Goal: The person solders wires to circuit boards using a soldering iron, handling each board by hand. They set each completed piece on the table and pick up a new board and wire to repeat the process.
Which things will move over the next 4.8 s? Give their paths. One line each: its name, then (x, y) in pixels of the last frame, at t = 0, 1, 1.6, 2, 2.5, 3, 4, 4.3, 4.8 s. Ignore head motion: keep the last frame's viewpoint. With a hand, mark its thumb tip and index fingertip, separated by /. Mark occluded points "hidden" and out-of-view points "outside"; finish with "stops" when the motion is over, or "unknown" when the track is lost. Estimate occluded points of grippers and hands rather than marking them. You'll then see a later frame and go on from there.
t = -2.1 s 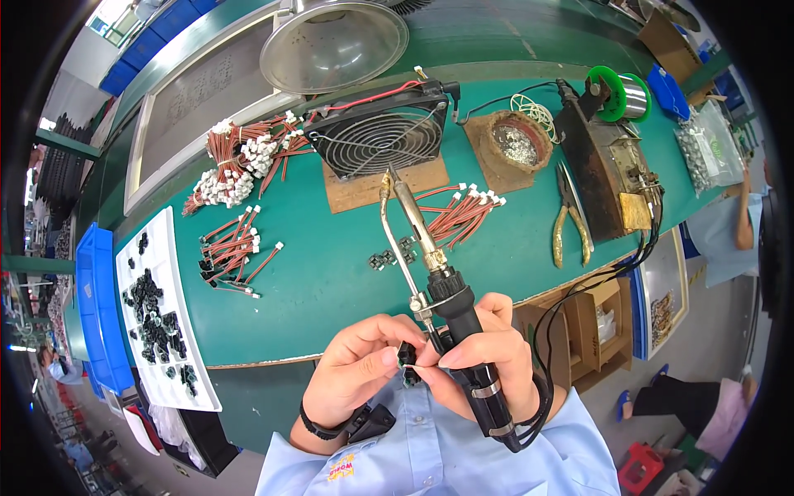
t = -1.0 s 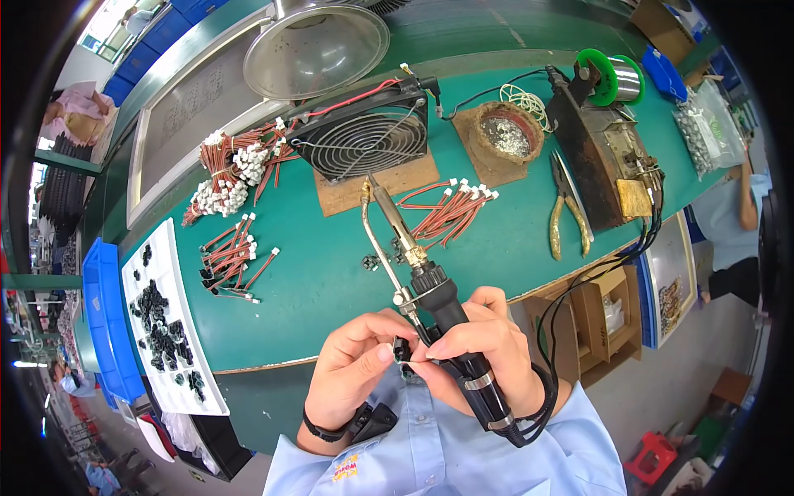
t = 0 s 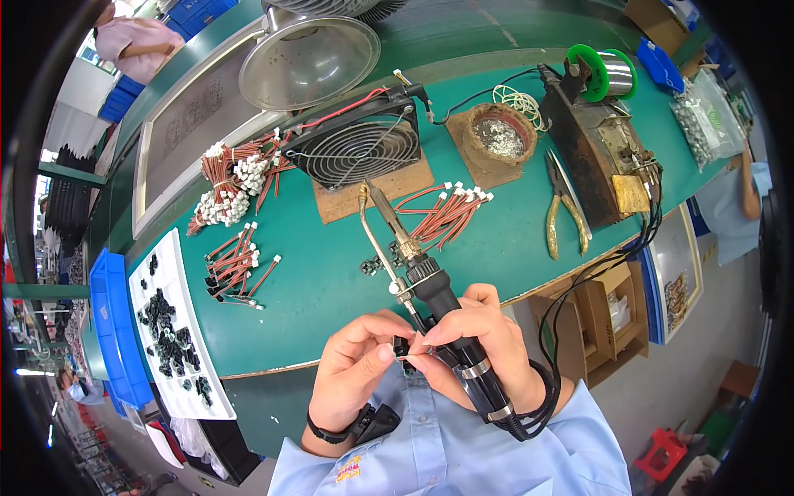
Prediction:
black soldering iron: (431, 285) (431, 291) (436, 280) (501, 264) (461, 360) (463, 361) (467, 363) stops
small green circuit boards: (402, 350) (404, 351) (400, 358) (385, 333) (364, 306) stops
red wire with white connector: (406, 357) (409, 359) (414, 350) (431, 303) (390, 270) stops
left hand: (386, 351)/(406, 334) (389, 353)/(407, 335) (390, 354)/(392, 344) (375, 325)/(373, 322) (359, 305)/(351, 305) stops
right hand: (413, 356)/(436, 336) (414, 357)/(435, 343) (423, 354)/(431, 329) (456, 342)/(488, 294) (461, 391)/(459, 368) (464, 390)/(460, 366) (462, 394)/(463, 369) (463, 398)/(468, 366) (469, 402)/(475, 367)

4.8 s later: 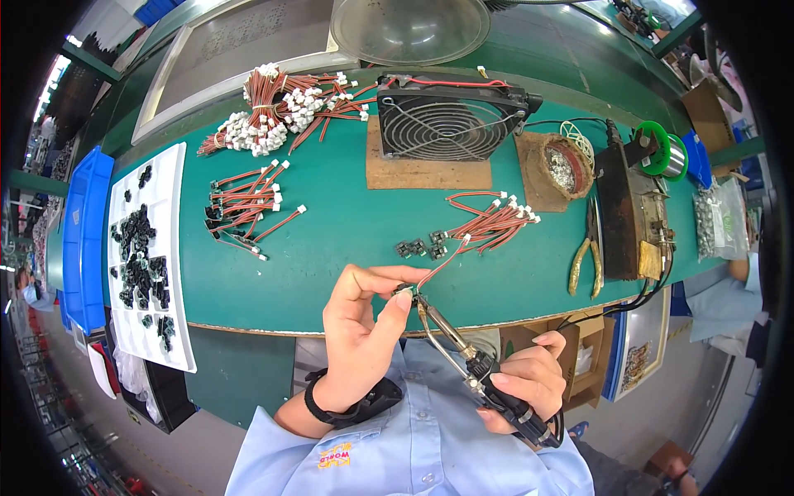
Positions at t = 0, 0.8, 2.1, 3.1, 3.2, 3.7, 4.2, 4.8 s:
black soldering iron: (486, 372) (506, 374) (583, 276) (509, 230) (516, 239) (562, 244) (557, 252) (565, 256)
small green circuit boards: (406, 294) (405, 299) (403, 312) (364, 303) (362, 298) (368, 306) (433, 327) (424, 353)
red wire with white connector: (445, 264) (449, 269) (459, 293) (409, 279) (406, 274) (410, 277) (429, 318) (453, 368)
right hand: (473, 409)/(494, 377) (501, 402)/(526, 371) (559, 285)/(589, 261) (498, 258)/(500, 236) (502, 265)/(509, 245) (511, 261)/(555, 248) (503, 287)/(547, 264) (509, 293)/(554, 275)

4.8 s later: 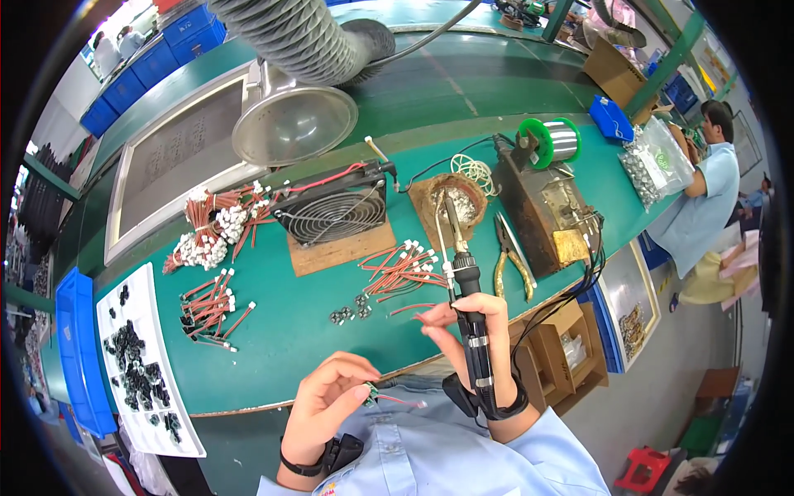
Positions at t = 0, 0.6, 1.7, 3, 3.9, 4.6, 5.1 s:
black soldering iron: (468, 280) (420, 320) (424, 330) (438, 302) (426, 326) (417, 332) (405, 333)
small green circuit boards: (371, 394) (390, 393) hidden (351, 371) (368, 378) (365, 380) (353, 382)
red wire with white connector: (399, 401) hidden hidden (382, 358) (388, 361) (383, 365) (375, 372)
red wire with white connector: (413, 308) (387, 376) hidden (407, 367) (381, 389) (375, 395) (367, 395)
left hand: (367, 388)/(371, 376) (389, 404)/(393, 389) (392, 405)/(403, 393) (348, 371)/(344, 357) (350, 378)/(363, 359) (350, 377)/(363, 361) (340, 385)/(344, 364)
right hand: (431, 327)/(458, 301) (413, 376)/(414, 345) (427, 385)/(427, 363) (416, 370)/(446, 331) (389, 392)/(414, 370) (381, 397)/(407, 377) (379, 395)/(400, 377)

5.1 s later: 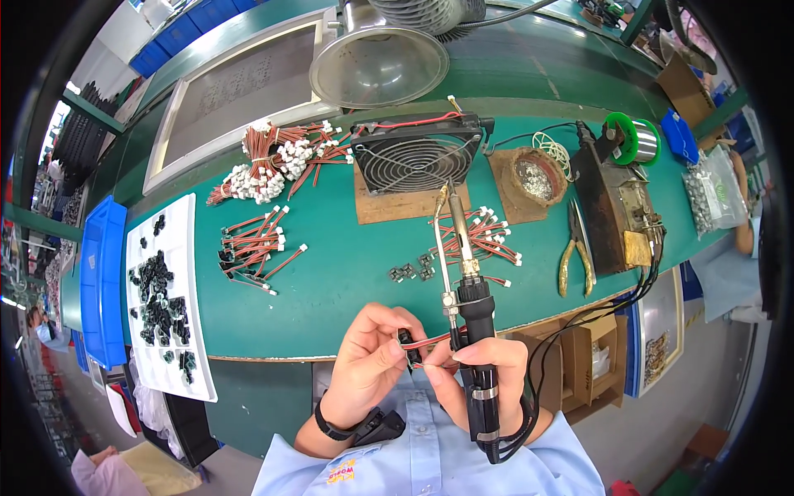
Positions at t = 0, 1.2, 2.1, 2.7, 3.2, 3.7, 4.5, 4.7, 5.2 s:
black soldering iron: (475, 303) (453, 313) (440, 305) (444, 304) (485, 300) (482, 273) (539, 313) (539, 323) (482, 379)
small green circuit boards: (408, 347) (401, 360) (404, 357) (409, 358) (439, 326) (439, 311) (400, 281) (396, 280) (381, 309)
red wire with white connector: (434, 340) (418, 359) (417, 357) (423, 355) hidden hidden hidden hidden (424, 297)
red wire with white connector: (421, 365) (417, 379) (417, 376) (423, 373) hidden hidden hidden hidden (392, 286)
left hand: (394, 349)/(401, 326) (388, 357)/(392, 338) (390, 355)/(393, 334) (394, 357)/(398, 337) (427, 333)/(432, 307) (435, 328)/(433, 314) (392, 290)/(384, 287) (387, 297)/(377, 297) (385, 311)/(371, 312)
right hand: (430, 366)/(465, 349) (426, 381)/(447, 362) (427, 381)/(438, 354) (427, 375)/(445, 355) (448, 342)/(469, 313) (461, 325)/(480, 290) (536, 348)/(550, 312) (543, 350)/(555, 322) (473, 414)/(491, 386)

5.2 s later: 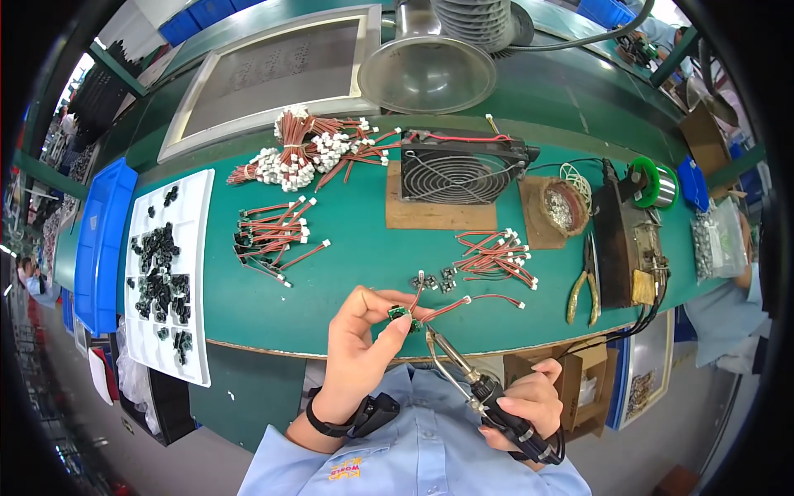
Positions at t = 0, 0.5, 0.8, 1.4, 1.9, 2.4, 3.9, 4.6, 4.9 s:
black soldering iron: (489, 394) (486, 394) (487, 393) (488, 395) (488, 397) (578, 296) (518, 367) (570, 286) (514, 280)
small green circuit boards: (403, 316) (403, 318) (403, 319) (404, 317) (401, 317) (393, 324) (389, 318) (253, 269) (268, 272)
red wire with white connector: (447, 309) (446, 311) (447, 311) (447, 308) (442, 306) (449, 322) (439, 307) (290, 264) (298, 273)
red wire with white connector: (417, 295) (419, 297) (419, 296) (418, 294) (415, 289) (417, 302) (408, 290) (286, 257) (293, 256)
left hand: (406, 319)/(392, 318) (410, 319)/(395, 318) (409, 321)/(394, 319) (409, 319)/(393, 318) (406, 322)/(389, 319) (395, 325)/(382, 323) (392, 319)/(380, 316) (268, 268)/(261, 264) (324, 309)/(304, 288)
right hand: (474, 427)/(498, 402) (473, 426)/(494, 402) (473, 426)/(495, 400) (470, 427)/(494, 403) (482, 426)/(505, 402) (564, 302)/(589, 280) (496, 399)/(525, 370) (542, 306)/(560, 289) (496, 312)/(502, 298)

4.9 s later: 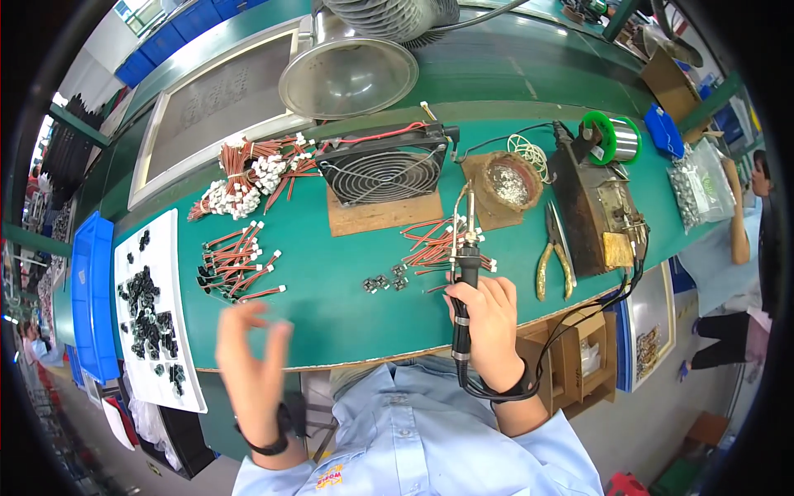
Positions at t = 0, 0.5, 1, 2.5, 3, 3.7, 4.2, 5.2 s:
black soldering iron: (468, 267) (537, 271) (547, 273) (470, 323) (502, 303) (482, 304) (454, 304) (429, 324)
red wire with white connector: (437, 289) (467, 289) (492, 289) (433, 366) (477, 342) (430, 352) (399, 353) (389, 376)
small green circuit boards: (376, 284) (376, 284) (376, 284) (376, 284) (373, 301) (370, 322) (400, 357) (384, 377)
cluster of small circuit boards: (399, 277) (399, 277) (399, 277) (399, 277) (404, 279) (392, 319) (396, 313) hidden
left hand: (284, 325)/(263, 308) (452, 358)/(439, 345) (453, 325)/(447, 318) (419, 378)/(420, 370) (397, 348)/(401, 295) (369, 343)/(375, 320) (381, 363)/(392, 350) (370, 370)/(393, 363)
right hand: (456, 302)/(457, 287) (502, 289)/(516, 279) (522, 283)/(540, 268) (440, 371)/(458, 359) (467, 346)/(496, 332) (448, 352)/(473, 338) (421, 367)/(450, 339) (401, 388)/(421, 366)

